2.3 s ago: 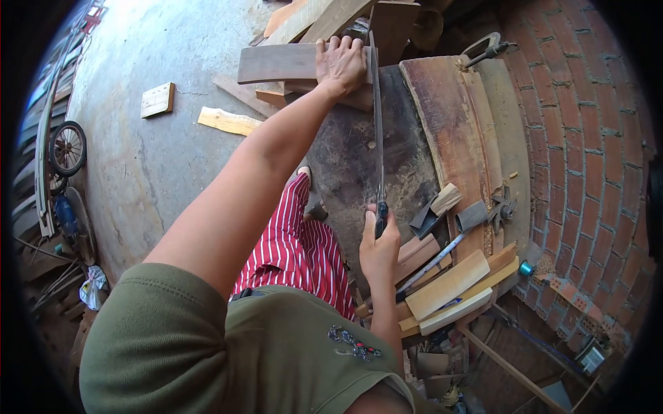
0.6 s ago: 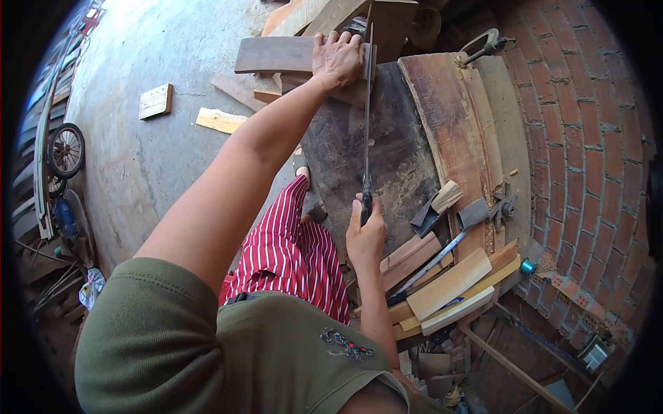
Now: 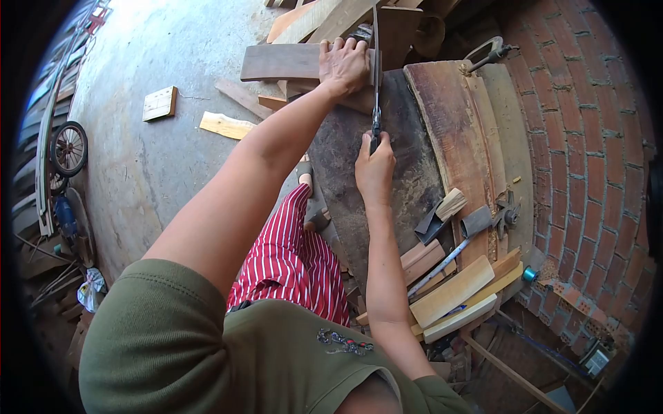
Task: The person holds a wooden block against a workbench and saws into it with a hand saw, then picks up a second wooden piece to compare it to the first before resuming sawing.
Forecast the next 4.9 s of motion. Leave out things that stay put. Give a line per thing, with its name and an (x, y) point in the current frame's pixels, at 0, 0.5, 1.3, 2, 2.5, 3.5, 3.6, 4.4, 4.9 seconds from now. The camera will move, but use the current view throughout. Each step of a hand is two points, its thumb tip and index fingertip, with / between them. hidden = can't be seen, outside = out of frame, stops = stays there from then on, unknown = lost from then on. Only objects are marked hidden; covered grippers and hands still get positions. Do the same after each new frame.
hand saw with black handle: (377, 83) (377, 99) (379, 85) (375, 121) (374, 88) (377, 68) (374, 72) (442, 100) (454, 129)
flat brown board with saw groove: (310, 62) (311, 60) (310, 62) (312, 65) (308, 67) (304, 72) (303, 72) (309, 68) (320, 91)
left hand: (368, 52)/(362, 48) (367, 57)/(364, 52) (367, 54)/(361, 51) (371, 57)/(366, 53) (365, 54)/(358, 50) (358, 52)/(352, 49) (359, 57)/(353, 51) (358, 83)/(346, 56) (386, 118)/(372, 70)
right hand: (366, 139)/(370, 142) (365, 157)/(368, 159) (368, 138)/(372, 144) (362, 189)/(366, 188) (359, 153)/(365, 152) (380, 110)/(385, 118) (369, 123)/(376, 125) (424, 159)/(438, 154) (428, 179)/(453, 178)

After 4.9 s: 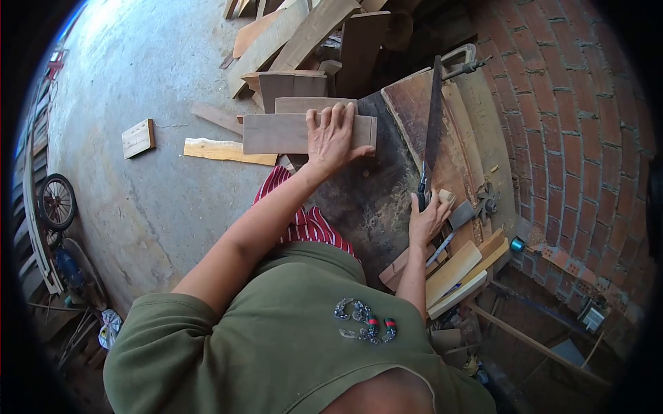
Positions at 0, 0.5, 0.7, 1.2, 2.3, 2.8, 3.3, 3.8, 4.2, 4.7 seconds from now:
flat brown board with saw groove: (309, 135) (303, 137) (323, 155) (321, 161) (274, 218) (301, 173) (290, 227) (295, 192) (294, 186) (310, 162)
short brown wooden block: (309, 105) (359, 122) (337, 124) hidden (334, 164) stops
left hand: (372, 151)/(353, 106) (373, 149)/(351, 104) (386, 167)/(366, 127) (352, 171)/(363, 147) (314, 169)/(322, 275) (309, 207)/(286, 131) (239, 236)/(325, 203) (320, 209)/(341, 146) (322, 195)/(344, 146) (338, 178)/(357, 129)
right hand: (414, 194)/(435, 188) (270, 94)/(281, 92) (273, 137)/(287, 132) (327, 131)/(328, 118) (364, 247)/(362, 234) (361, 174)/(341, 160) (374, 191)/(350, 192) (383, 176)/(360, 166) (378, 174)/(362, 159) (387, 165)/(389, 152)

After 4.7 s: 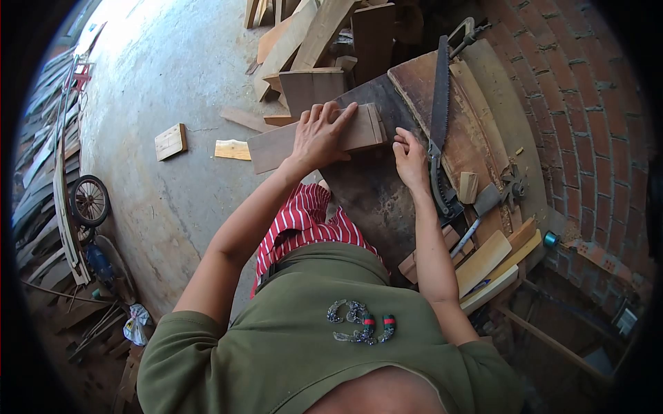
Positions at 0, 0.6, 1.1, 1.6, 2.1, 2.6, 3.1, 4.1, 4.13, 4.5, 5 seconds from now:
hand saw with black handle: (438, 129) (438, 129) (438, 129) (437, 126) (439, 117) (389, 128) (373, 151) (369, 150) (370, 153) (368, 136) (370, 144)
flat brown board with saw groove: (314, 139) (313, 134) (292, 133) (296, 128) (300, 134) (301, 134) (301, 133) stops
left hand: (345, 156)/(357, 103) (343, 149)/(350, 100) (327, 147)/(329, 95) (324, 145)/(340, 97) (343, 152)/(338, 99) (343, 112)/(334, 96) (342, 109)/(335, 95) (339, 95)/(331, 93) stops
right hand: (396, 143)/(398, 129) (378, 143)/(380, 126) (362, 137)/(364, 123) (425, 182)/(445, 169) (428, 174)/(443, 167) (392, 199)/(396, 193) (384, 211)/(388, 204) (389, 216)/(394, 211) (389, 216)/(395, 210) (387, 201)/(394, 193) (392, 210)/(399, 202)

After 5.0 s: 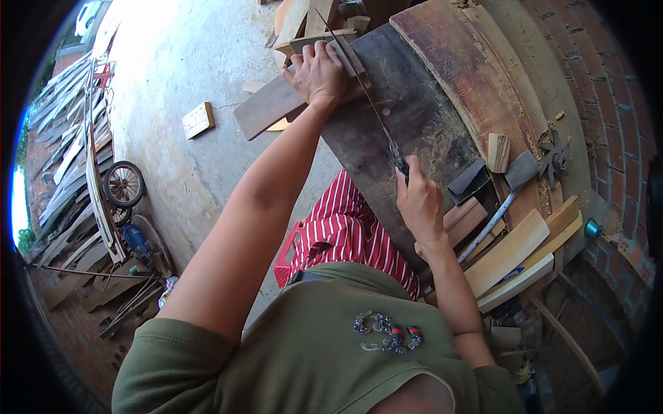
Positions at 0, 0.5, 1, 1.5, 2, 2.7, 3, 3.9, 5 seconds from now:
hand saw with black handle: (369, 98) (380, 115) (372, 110) (376, 112) (355, 65) (373, 61) (370, 81) (367, 102) (352, 88)
left hand: (329, 47)/(323, 46) (333, 46)/(326, 44) (331, 46)/(326, 40) (332, 44)/(326, 40) (341, 50)/(338, 49) (343, 53)/(340, 50) (341, 59)/(338, 53) (340, 53)/(336, 51) (339, 47)/(333, 49)
right hand: (400, 176)/(407, 166) (413, 194)/(421, 181) (397, 185)/(407, 178) (400, 182)/(410, 179) (372, 128)/(383, 125) (377, 122)/(389, 110) (381, 147)/(391, 138) (378, 168)/(388, 157) (371, 161)/(381, 151)

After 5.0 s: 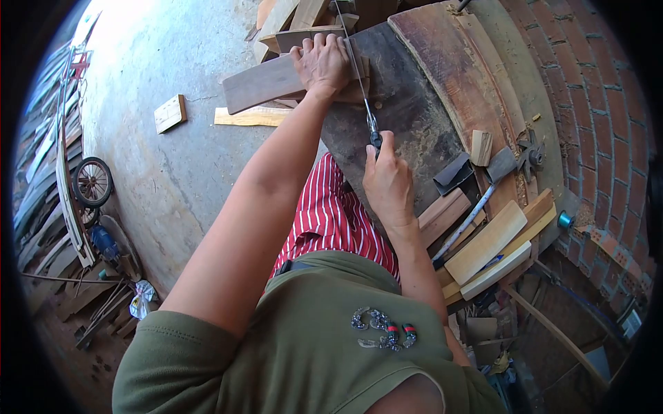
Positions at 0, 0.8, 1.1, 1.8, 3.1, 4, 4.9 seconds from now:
hand saw with black handle: (358, 78) (356, 58) (356, 64) (365, 87) (353, 52) (378, 103) (364, 74)
flat brown board with saw groove: (291, 78) (291, 72) (291, 72) (287, 71) (290, 70) (291, 66) (290, 62)
right hand: (372, 149)/(382, 141) (372, 120)/(380, 114) (374, 128)/(383, 123) (387, 159)/(395, 150) (367, 105)/(376, 102) (394, 179)/(402, 168) (383, 139)/(392, 129)

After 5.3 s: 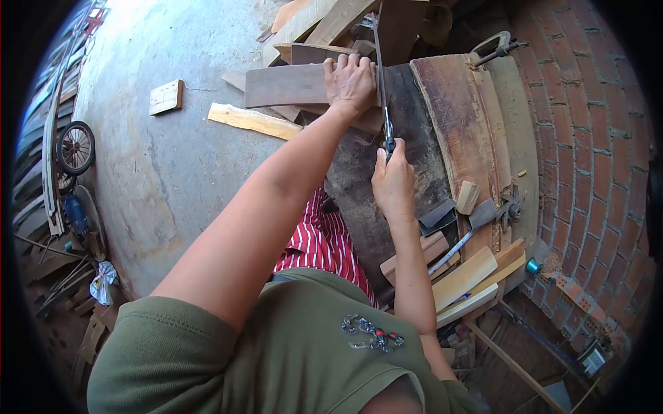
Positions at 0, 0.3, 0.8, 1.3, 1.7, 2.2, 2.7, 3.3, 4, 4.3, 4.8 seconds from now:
hand saw with black handle: (382, 88) (386, 117) (390, 148) (392, 140) (393, 142) (385, 107) (382, 95) (387, 140) (380, 91) (384, 97) (384, 102)
right hand: (381, 149)/(390, 146) (386, 181)/(396, 175) (389, 216)/(397, 208) (391, 215)/(398, 205) (393, 220)/(400, 211) (387, 169)/(395, 163) (378, 158)/(386, 153) (384, 218)/(391, 211) (380, 150)/(387, 149) (378, 164)/(385, 159) (382, 164)/(389, 158)

